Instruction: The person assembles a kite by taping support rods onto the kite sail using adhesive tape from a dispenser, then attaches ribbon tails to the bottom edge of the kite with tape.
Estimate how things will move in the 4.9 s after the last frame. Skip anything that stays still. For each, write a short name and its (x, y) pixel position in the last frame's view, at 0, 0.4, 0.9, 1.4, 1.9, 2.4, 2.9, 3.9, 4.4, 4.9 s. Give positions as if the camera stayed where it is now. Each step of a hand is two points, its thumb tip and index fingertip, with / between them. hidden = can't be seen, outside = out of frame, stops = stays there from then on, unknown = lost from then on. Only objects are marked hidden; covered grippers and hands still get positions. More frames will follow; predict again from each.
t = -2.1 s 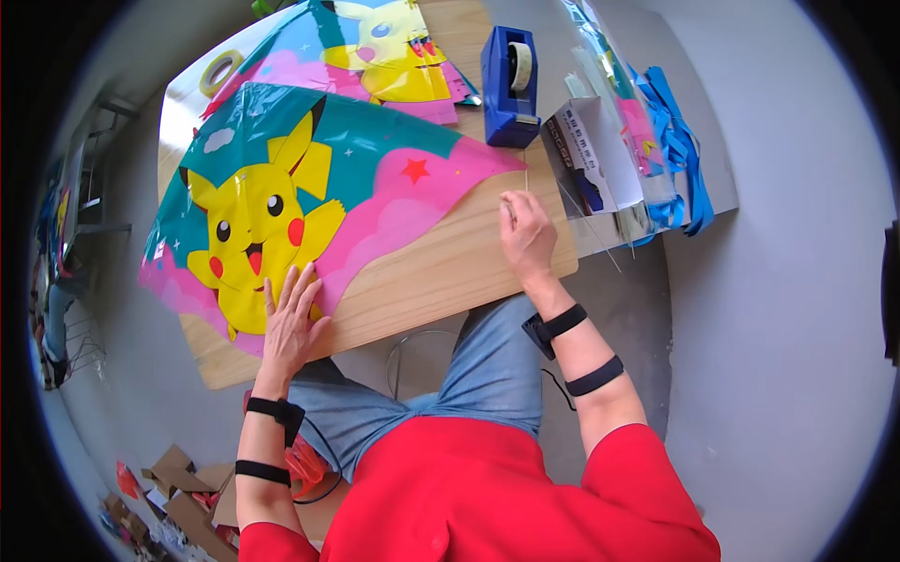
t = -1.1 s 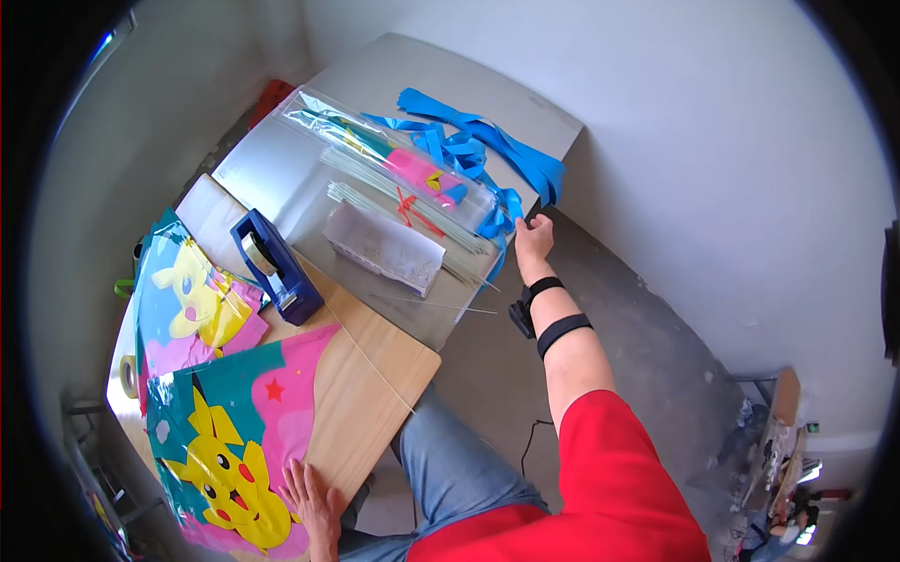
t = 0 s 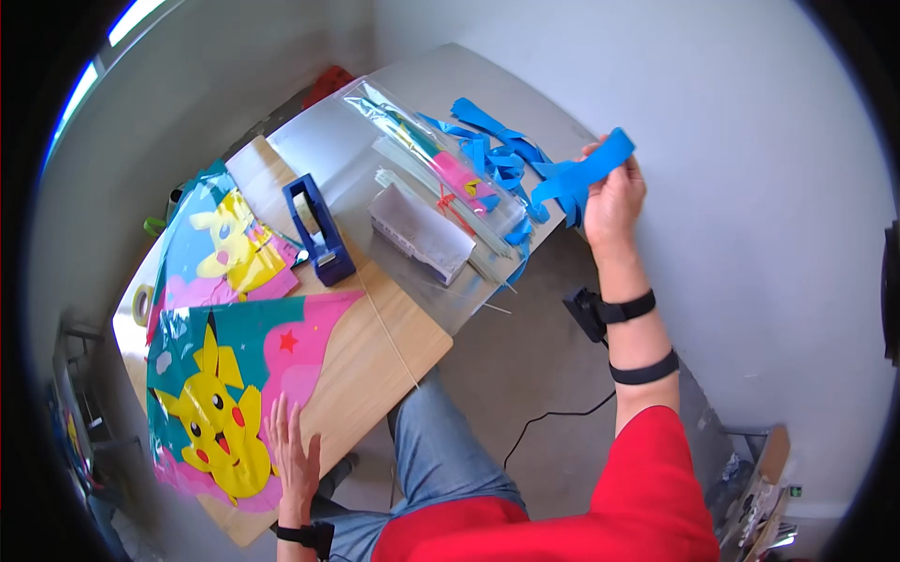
blue ribbon strip: (579, 174) (369, 446) (350, 458) (390, 458) (365, 471) (364, 487) (359, 444) (419, 380) (344, 409) (335, 406)
blue ribbon strip: (579, 174) (376, 437) (351, 445) (373, 450) (370, 466) (354, 474) (311, 451) (242, 439) (248, 437) (245, 431)
left hand: (316, 441)/(299, 404) (429, 479)/(429, 445) (351, 485)/(342, 459) (393, 503)/(383, 489) (359, 494)/(364, 473) (332, 480)/(338, 475) (270, 464)/(273, 452) (144, 434)/(146, 427) (187, 418)/(180, 407) (314, 415)/(336, 416)
right hand: (619, 138)/(603, 142) (372, 430)/(360, 434) (340, 459)/(340, 449) (395, 419)/(376, 428) (370, 481)/(364, 482) (370, 473)/(365, 469) (417, 392)/(401, 396) (477, 347)/(468, 342) (353, 415)/(345, 379) (341, 414)/(333, 384)

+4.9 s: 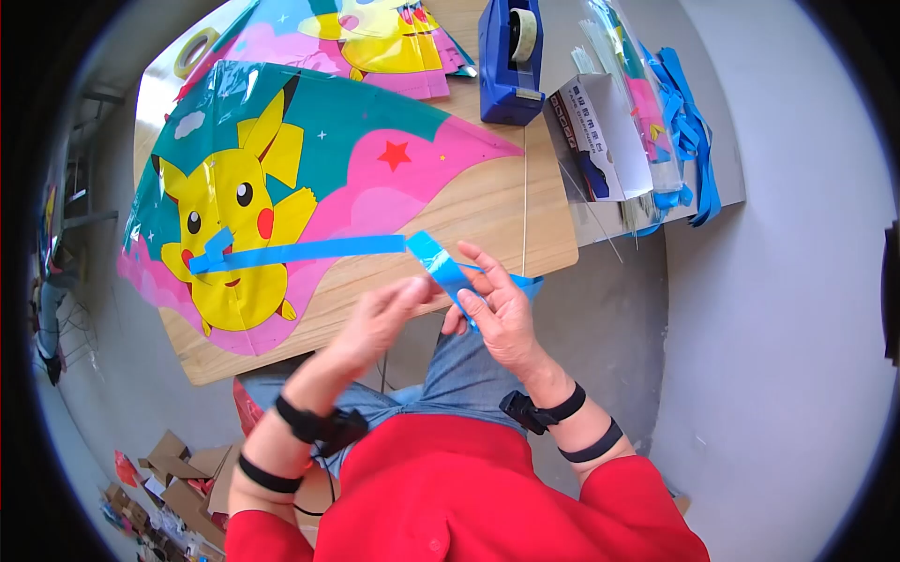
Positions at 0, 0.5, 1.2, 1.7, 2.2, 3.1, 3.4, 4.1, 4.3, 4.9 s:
blue ribbon strip: (453, 278) (509, 307) (492, 281) (491, 242) (463, 327) (447, 313) stops
left hand: (421, 280)/(438, 288) (501, 302)/(509, 301) (396, 253)/(396, 248) (426, 335)/(435, 337) (410, 218)/(421, 222) (431, 247)/(440, 222) (435, 256)/(442, 222) (443, 255)/(457, 217) stops
right hand: (461, 293)/(462, 246) (509, 365)/(533, 307) (502, 179)/(491, 148) (485, 329)/(488, 258) (575, 378)/(581, 345) (467, 229)/(468, 234) (469, 230)/(468, 236) (465, 220)/(468, 227) (465, 221)/(470, 227) (487, 217)/(489, 209)

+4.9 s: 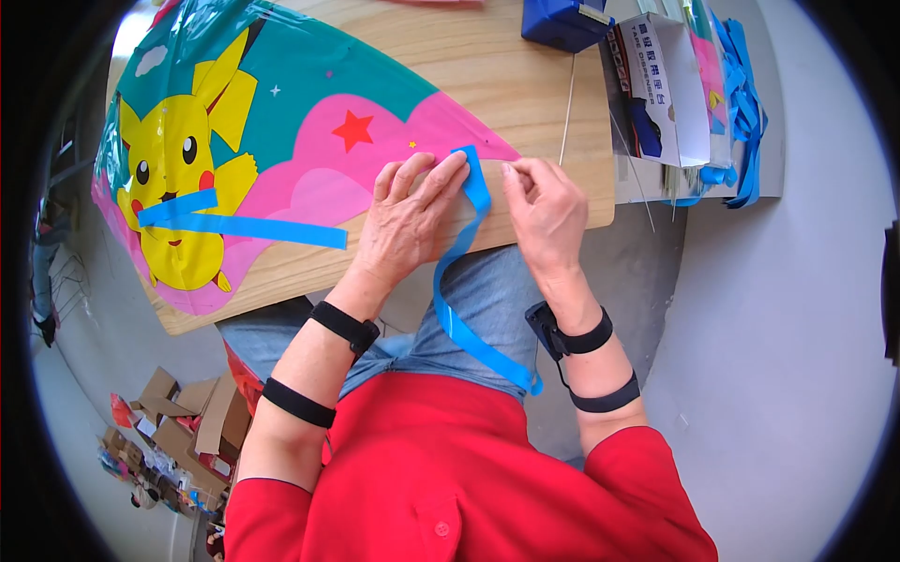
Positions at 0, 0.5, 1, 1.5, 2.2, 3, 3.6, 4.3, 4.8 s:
blue ribbon strip: (442, 292) (443, 290) (443, 291) (442, 291) (483, 288) (491, 289) stops
right hand: (507, 172)/(511, 161) (492, 187)/(480, 157) (489, 190)/(482, 156) (508, 173)/(503, 147) (511, 225)/(503, 198) (624, 57)/(606, 61) (609, 1)/(602, 6) (584, 37)/(591, 39) (594, 37)/(583, 42)

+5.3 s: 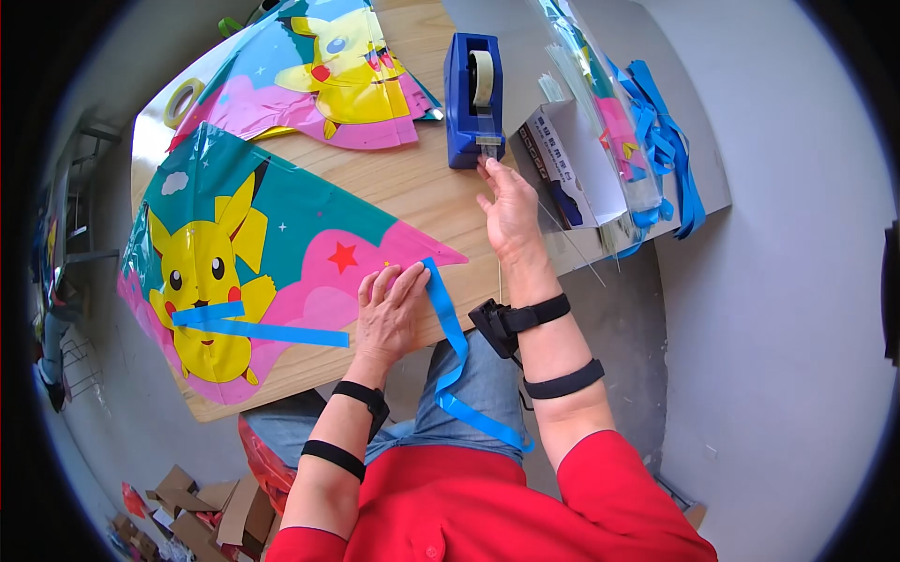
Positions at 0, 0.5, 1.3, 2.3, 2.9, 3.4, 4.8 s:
blue ribbon strip: (460, 361) (463, 366) (439, 378) (419, 372) (421, 370) (423, 368) (442, 378)
right hand: (491, 162)/(485, 159) (476, 151)/(477, 158) (449, 242)/(450, 245) (424, 260)/(425, 266) (424, 259)/(423, 266) (424, 260)/(425, 266) (423, 252)/(446, 255)

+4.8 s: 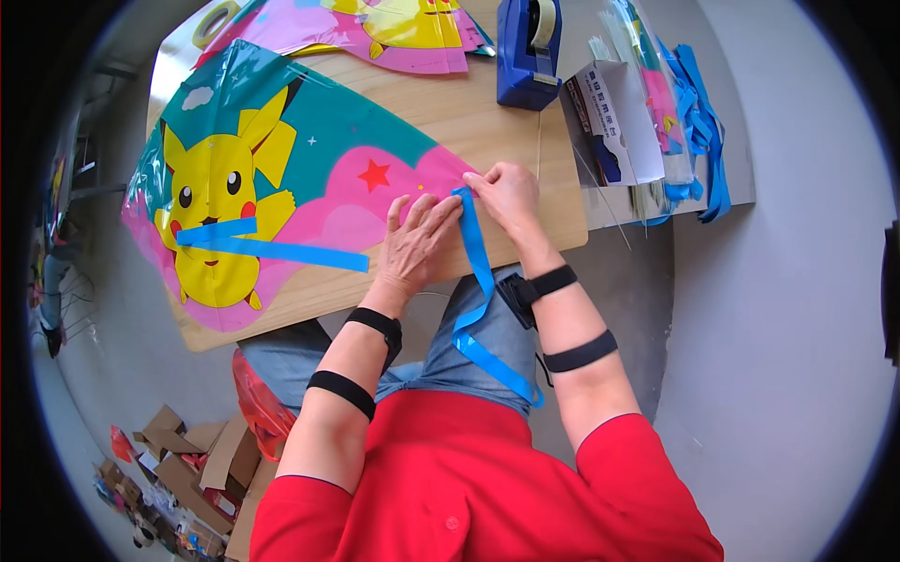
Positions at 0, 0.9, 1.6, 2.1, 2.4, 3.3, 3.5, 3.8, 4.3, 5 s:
Pikachu kite sail: (264, 185) (264, 185) (264, 185) (264, 185) (264, 185) (264, 185) (264, 185) (270, 172) (271, 197) (275, 201)
blue ribbon strip: (485, 298) (487, 294) (527, 239) stops
blue ribbon strip: (256, 249) (256, 249) (256, 249) (242, 247) (186, 311) (257, 364) (255, 354) (317, 307) (366, 241) (380, 243)
left hand: (437, 237)/(455, 208) (432, 219)/(450, 179) (305, 296)/(310, 260) (226, 328)/(195, 305) (299, 350)/(274, 319) (253, 449)/(251, 432) (213, 373)/(179, 336) (277, 316)/(245, 275) (262, 353)/(238, 303) (232, 337)/(234, 309)
right hand: (461, 180)/(483, 188) (473, 206)/(467, 178) (398, 250)/(383, 226) (348, 262)/(349, 250) (284, 349)/(273, 320) (340, 197)/(340, 192) (313, 245)/(327, 262) (377, 275)/(390, 265) (400, 123)/(411, 88) (428, 122)/(438, 104)

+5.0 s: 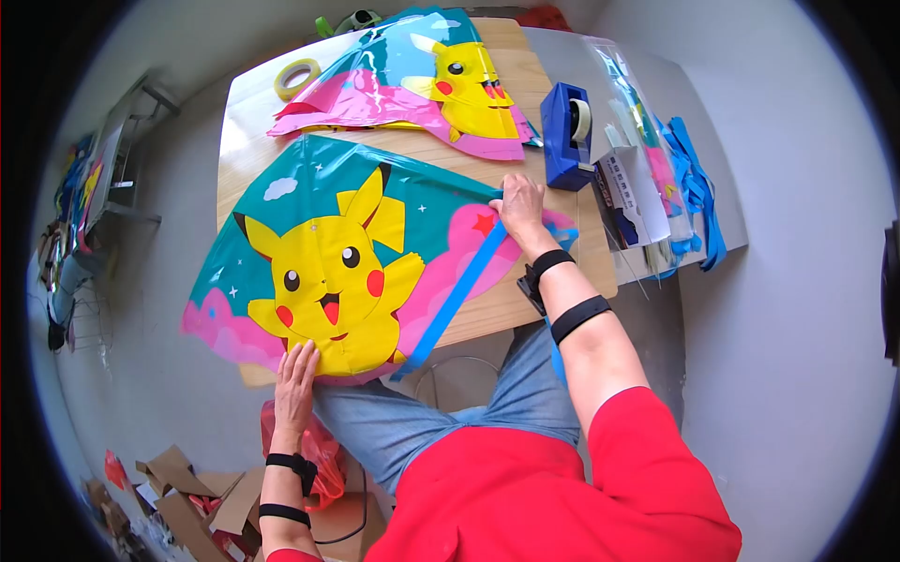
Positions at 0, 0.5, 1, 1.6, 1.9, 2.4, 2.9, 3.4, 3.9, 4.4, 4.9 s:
Pikachu kite sail: (345, 260) (369, 261) (357, 203) stops
blue ribbon strip: (453, 302) (495, 313) (449, 274) (294, 288) (248, 236) (297, 238) stops
left hand: (307, 377)/(315, 350) (340, 376)/(336, 346) (342, 296)/(323, 263) (277, 334)/(292, 327) (222, 236)/(223, 228) (267, 251)/(259, 207) (387, 250)/(376, 228) (415, 264)/(410, 240) (455, 254)/(448, 229) (437, 276)/(440, 250) (462, 281)/(468, 260)
right hand: (494, 203)/(503, 189) (549, 207)/(555, 199) (452, 278)/(454, 271) (422, 208)/(413, 196) (484, 254)/(479, 248) (701, 243)/(701, 242) (720, 212)/(724, 215) (719, 236)/(724, 240) (718, 231)/(721, 239) (754, 233)/(756, 235) (734, 243)/(733, 246)

